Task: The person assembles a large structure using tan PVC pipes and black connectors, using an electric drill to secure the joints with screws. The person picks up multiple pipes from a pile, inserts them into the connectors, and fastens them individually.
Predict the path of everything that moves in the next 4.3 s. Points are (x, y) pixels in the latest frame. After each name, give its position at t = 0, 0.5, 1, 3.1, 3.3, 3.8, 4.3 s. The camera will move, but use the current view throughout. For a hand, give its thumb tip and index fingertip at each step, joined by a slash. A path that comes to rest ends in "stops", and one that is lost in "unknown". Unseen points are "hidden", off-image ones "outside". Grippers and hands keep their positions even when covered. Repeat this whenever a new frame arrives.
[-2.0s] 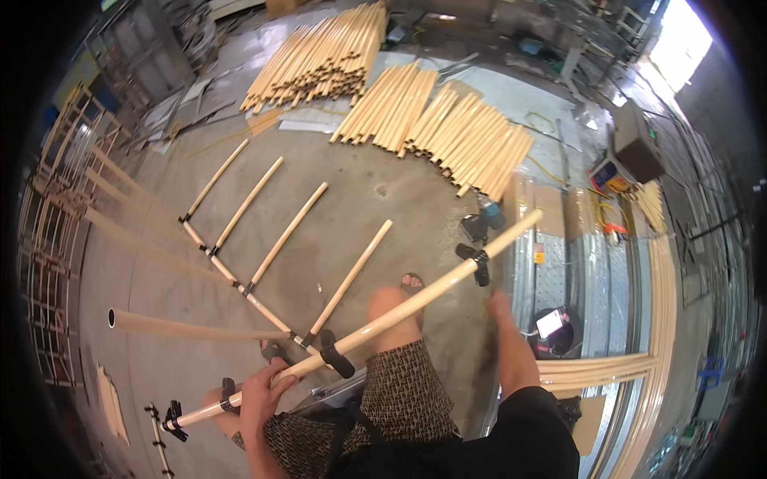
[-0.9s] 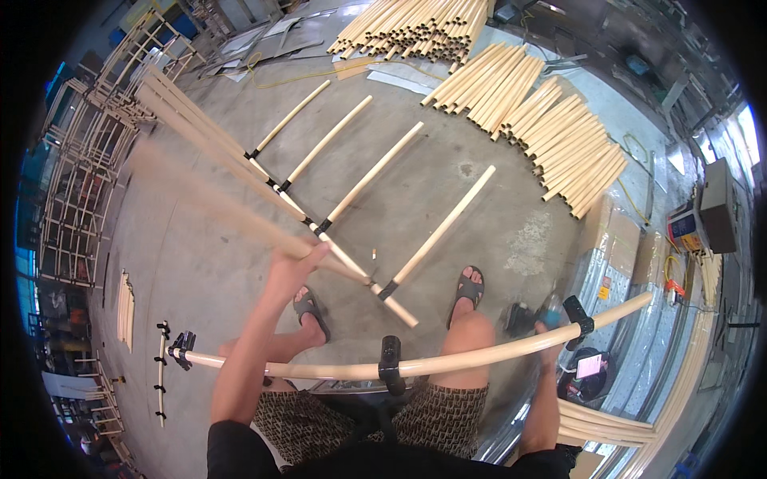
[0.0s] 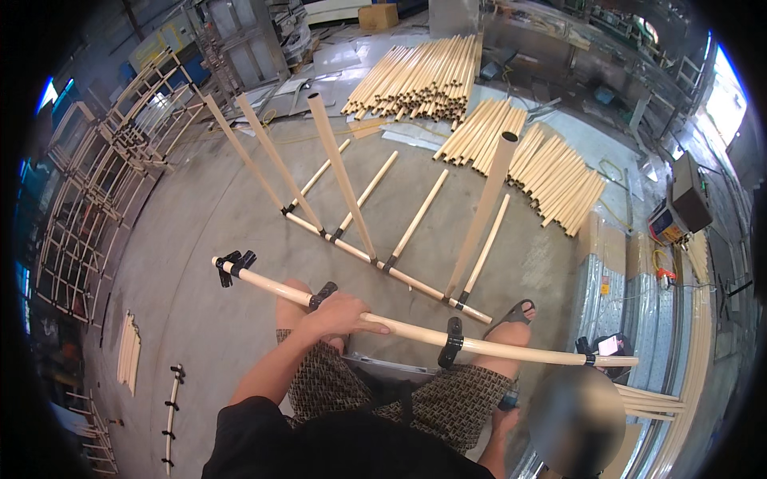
long tan pipe with black connectors: (395, 328) (335, 283) (338, 263) (342, 104) (407, 99) (339, 69) (331, 66)
teal and black cordless drill: (508, 401) (485, 389) (455, 390) hidden hidden hidden hidden
tan pipe frame with four uprights: (381, 263) (381, 263) (381, 263) (381, 263) (381, 263) (276, 193) (285, 197)
left hand: (386, 334)/(359, 323) (333, 299)/(324, 274) (331, 270)/(327, 256) (232, 95)/(227, 81) (197, 84)/(191, 79) (225, 82)/(221, 83) (225, 86)/(221, 86)
right hand: (495, 405)/(515, 407) (477, 389)/(486, 393) (438, 388)/(447, 394) (425, 163)/(431, 149) (419, 129)/(423, 115) (361, 68)/(356, 52) (360, 60)/(351, 43)

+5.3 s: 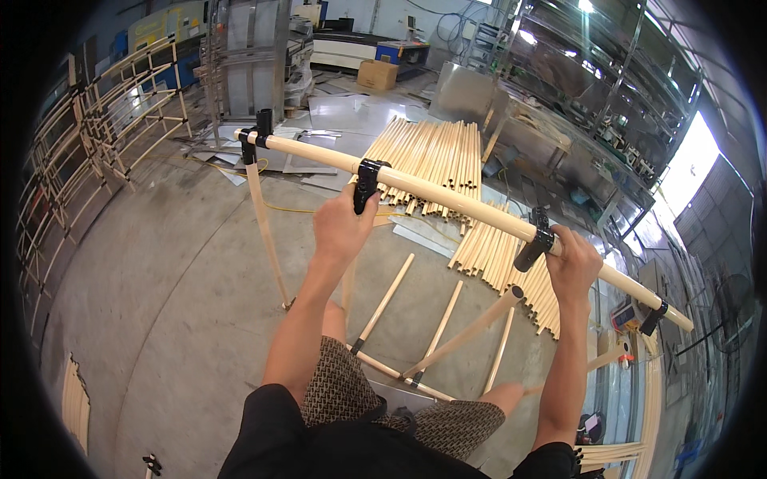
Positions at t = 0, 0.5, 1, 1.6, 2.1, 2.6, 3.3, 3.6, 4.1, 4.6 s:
long tan pipe with black connectors: (455, 201) (451, 199) (454, 214) (472, 231) (474, 229) (479, 231) (477, 232) (485, 240) stops
tan pipe frame with four uprights: (378, 353) (382, 353) (398, 349) (414, 354) (433, 359) (450, 364) (442, 367) (454, 369) (466, 377) (474, 383)
left hand: (376, 198)/(360, 196) (372, 193)/(357, 192) (362, 201)/(346, 195) (361, 203)/(351, 195) (492, 291)/(483, 264) (526, 287)/(513, 272) (520, 287)/(509, 276) (518, 293)/(506, 275) (514, 292)/(506, 260) (517, 274)/(513, 266)
right hand: (553, 246)/(555, 230) (552, 243)/(553, 226) (544, 258)/(542, 226) (537, 271)/(537, 235) (534, 267)/(538, 235) (538, 264)/(543, 235) (535, 264)/(540, 250) (535, 270)/(538, 245) (524, 266)/(532, 248) (589, 308)/(606, 289)

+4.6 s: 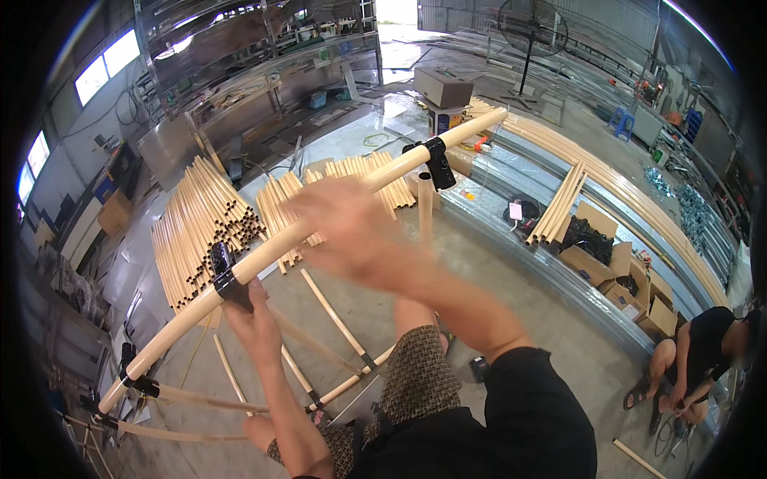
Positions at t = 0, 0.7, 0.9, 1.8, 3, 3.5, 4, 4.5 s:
long tan pipe with black connectors: (210, 297) (210, 295) (213, 293) (217, 300) (214, 292) (219, 303) (231, 283) (178, 338)
left hand: (254, 279)/(249, 274) (257, 273)/(251, 268) (260, 271)/(254, 268) (263, 279)/(260, 281) (246, 306)/(216, 285) (247, 311)/(215, 298) (237, 315)/(206, 299) (255, 308)/(223, 289)
right hand: (315, 234)/(303, 203) (424, 167)/(438, 168) (424, 170)/(441, 169) (423, 175)/(432, 173) (422, 181)/(429, 179) (424, 185)/(434, 184) (455, 239)/(458, 233) (486, 366)/(494, 354)

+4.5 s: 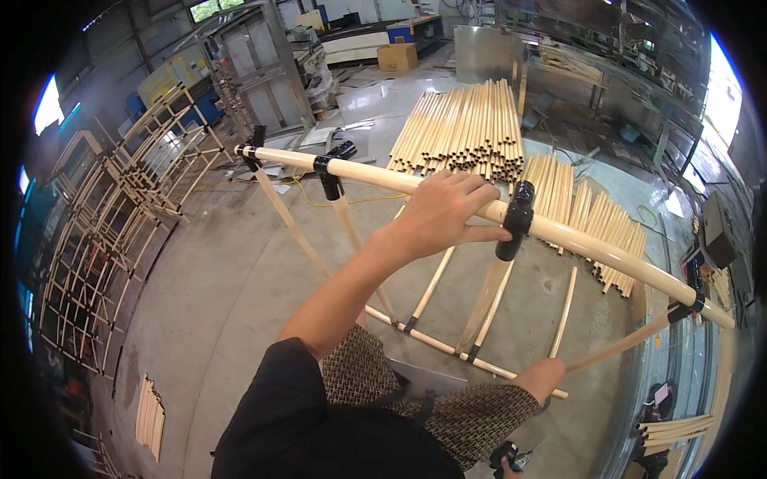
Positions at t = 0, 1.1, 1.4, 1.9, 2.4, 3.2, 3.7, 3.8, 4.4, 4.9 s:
long tan pipe with black connectors: (431, 189) (386, 174) (387, 169) (406, 178) (408, 179) (416, 181) (443, 187) stops
teal and black cordless drill: (508, 459) outside outside (230, 410) (234, 326) (245, 224) (246, 222) (246, 223) (246, 220) (251, 225)
left hand: (502, 240)/(493, 198) (252, 136)/(266, 142) (258, 139)/(268, 144) (265, 144)/(272, 139) (265, 148)/(274, 142) (266, 145)/(282, 148) (279, 172)/(290, 157) stops
right hand: (510, 454)/(524, 455) outside outside (244, 416)/(254, 425) (243, 323)/(260, 325) (246, 225)/(251, 215) (247, 225)/(254, 213) (248, 225)/(255, 212) (236, 220)/(246, 209) (236, 220)/(246, 211)

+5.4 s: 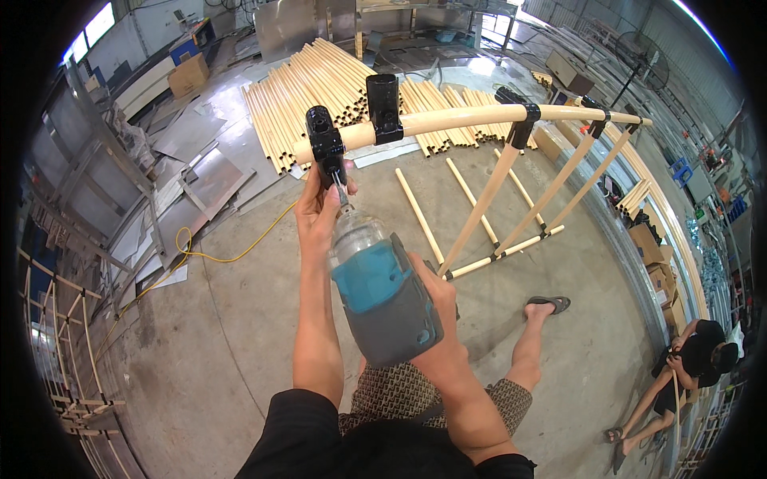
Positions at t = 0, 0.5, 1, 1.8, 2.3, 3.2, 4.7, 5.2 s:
teal and black cordless drill: (381, 291) (373, 290) (371, 291) (443, 311) (546, 257) (544, 240) (566, 245) (574, 249)
left hand: (337, 184)/(328, 151) (335, 186)/(324, 154) (330, 186)/(321, 161) (314, 194)/(305, 170) (507, 154)/(514, 131) (507, 139)/(518, 104) (492, 132)/(523, 104) (499, 130)/(526, 101)
right hand: (374, 301)/(390, 267) (375, 294)/(396, 273) (369, 302)/(389, 264) (439, 309)/(454, 264) (513, 255)/(515, 247) (530, 229)/(537, 223) (539, 235)/(544, 219) (546, 244)/(551, 225)

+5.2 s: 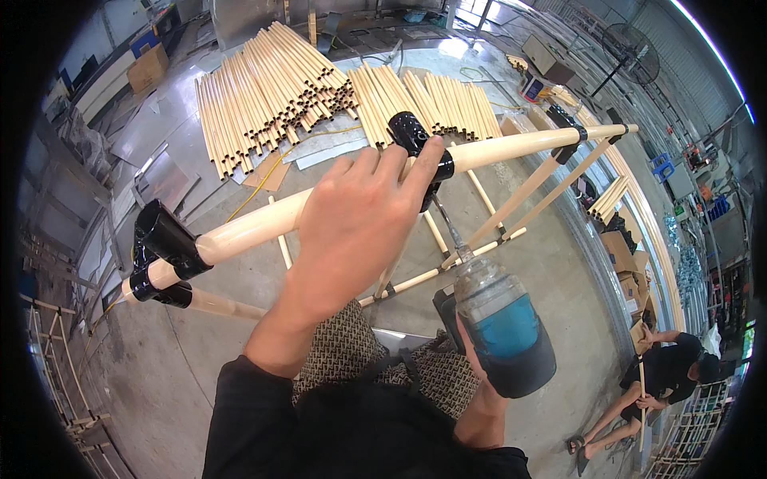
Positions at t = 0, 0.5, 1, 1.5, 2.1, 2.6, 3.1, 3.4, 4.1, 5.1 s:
teal and black cordless drill: (501, 329) (501, 320) (471, 324) (464, 332) (579, 254) (564, 262) (582, 240) (579, 231) (575, 224) (579, 222)
left hand: (386, 191)/(435, 139) (389, 187)/(424, 140) (378, 185)/(423, 142) (363, 189)/(416, 139) (549, 172)/(558, 125) (557, 148)/(548, 107) (548, 154)/(543, 111) (544, 153)/(540, 111) (538, 154)/(550, 117) (546, 157)/(554, 116)
right hand: (463, 322)/(478, 292) (460, 317)/(476, 284) (443, 320)/(457, 286) (459, 330)/(475, 293) (563, 261)/(567, 254) (552, 274)/(556, 269) (570, 251)/(574, 245) (568, 241)/(573, 236) (566, 236)/(574, 222) (570, 233)/(580, 220)

